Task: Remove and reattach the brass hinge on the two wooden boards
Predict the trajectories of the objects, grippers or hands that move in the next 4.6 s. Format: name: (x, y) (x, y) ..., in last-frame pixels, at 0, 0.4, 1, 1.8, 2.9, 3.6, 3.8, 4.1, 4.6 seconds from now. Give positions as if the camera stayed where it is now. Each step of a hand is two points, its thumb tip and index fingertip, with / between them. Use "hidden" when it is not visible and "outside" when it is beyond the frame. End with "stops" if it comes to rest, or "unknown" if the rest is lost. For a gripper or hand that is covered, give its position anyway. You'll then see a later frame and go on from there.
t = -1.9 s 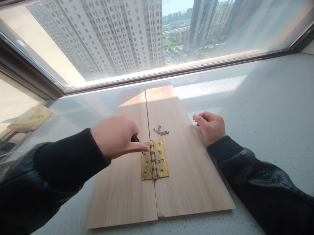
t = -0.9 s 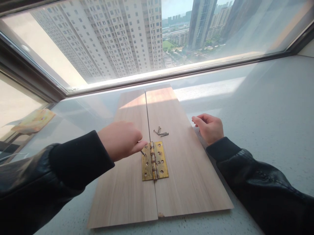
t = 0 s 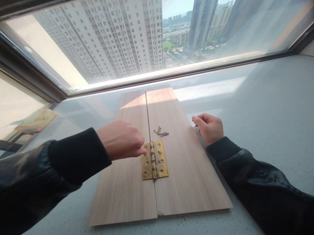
small black-handled screwdriver: (139, 149) (139, 148) (135, 143) (136, 146) (141, 151) (141, 151) (139, 149) (135, 146) hidden
left hand: (144, 149)/(127, 149) (148, 136)/(126, 148) (150, 140)/(125, 148) (148, 136)/(123, 150) (143, 145)/(126, 152) (147, 140)/(128, 148) (147, 151)/(132, 153) (149, 140)/(125, 153) (143, 148)/(124, 152)

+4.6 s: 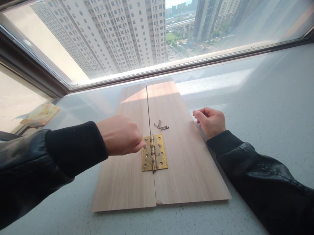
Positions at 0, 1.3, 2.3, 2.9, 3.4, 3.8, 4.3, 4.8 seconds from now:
left hand: (143, 140)/(124, 145) (143, 133)/(124, 145) (141, 133)/(124, 140) (145, 133)/(121, 145) (143, 137)/(123, 142) (139, 133)/(122, 141) (140, 141)/(122, 145) (147, 133)/(124, 142)

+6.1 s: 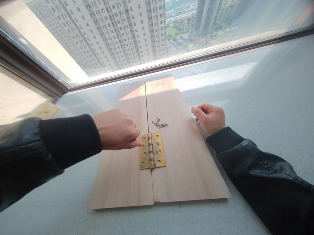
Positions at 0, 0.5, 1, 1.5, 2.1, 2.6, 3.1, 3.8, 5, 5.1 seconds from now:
small black-handled screwdriver: (135, 140) (133, 135) (129, 137) (137, 140) (135, 137) (135, 137) stops
left hand: (141, 141)/(122, 141) (143, 133)/(123, 138) (138, 139)/(117, 139) (143, 135)/(122, 139) (148, 128)/(124, 139) (145, 143)/(128, 142) (140, 129)/(121, 140) (145, 131)/(121, 140) (139, 141)/(122, 139) (139, 143)/(124, 139)

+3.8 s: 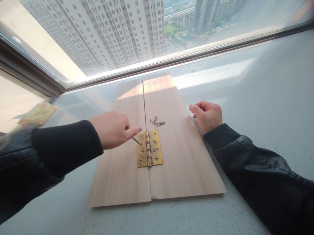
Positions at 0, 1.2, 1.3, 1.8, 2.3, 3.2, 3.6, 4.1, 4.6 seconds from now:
small black-handled screwdriver: (132, 136) (131, 137) (132, 138) (133, 134) (132, 134) (116, 138) (113, 130) (112, 128) (105, 126)
silver screw: (161, 124) (161, 124) (161, 124) (161, 124) (161, 124) (161, 124) (160, 124) (164, 121) (185, 129)
silver screw: (159, 123) (159, 123) (159, 123) (159, 123) (159, 123) (159, 123) (158, 123) (155, 133) (155, 133)
left hand: (142, 129)/(118, 139) (136, 139)/(119, 137) (136, 141)/(121, 137) (141, 128)/(124, 138) (138, 136)/(119, 135) (116, 132)/(114, 147) (109, 122)/(113, 132) (109, 124)/(113, 126) (101, 122)/(106, 124)
right hand: (190, 106)/(192, 113) (190, 106)/(192, 112) (190, 106)/(192, 113) (190, 106)/(192, 113) (190, 106)/(192, 113) (169, 122)/(168, 120) (159, 125)/(159, 126) (166, 123)/(164, 121) (183, 125)/(185, 124)

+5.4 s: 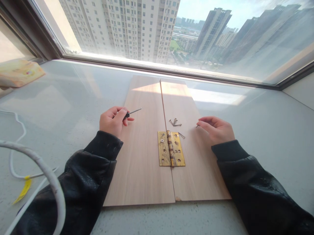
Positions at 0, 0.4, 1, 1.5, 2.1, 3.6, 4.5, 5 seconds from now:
silver screw: (198, 126) (199, 126) (165, 146) (164, 149) stops
right hand: (197, 123)/(198, 122) (199, 122)/(201, 122) (168, 146)/(165, 147) (169, 148)/(164, 151) (169, 148)/(164, 150) (169, 148)/(163, 147) (171, 148)/(166, 148) (170, 149)/(165, 149)

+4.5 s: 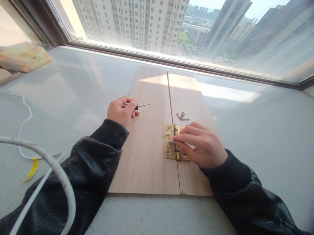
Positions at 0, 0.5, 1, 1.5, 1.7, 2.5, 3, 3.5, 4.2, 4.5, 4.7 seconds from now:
right hand: (178, 141)/(173, 141) (178, 142)/(172, 142) (174, 144)/(172, 144) (171, 146)/(170, 138) (174, 143)/(169, 142) (175, 143)/(174, 147) (175, 142)/(175, 145) (208, 128)/(213, 118) (204, 131)/(208, 120) (204, 131)/(208, 120) unknown

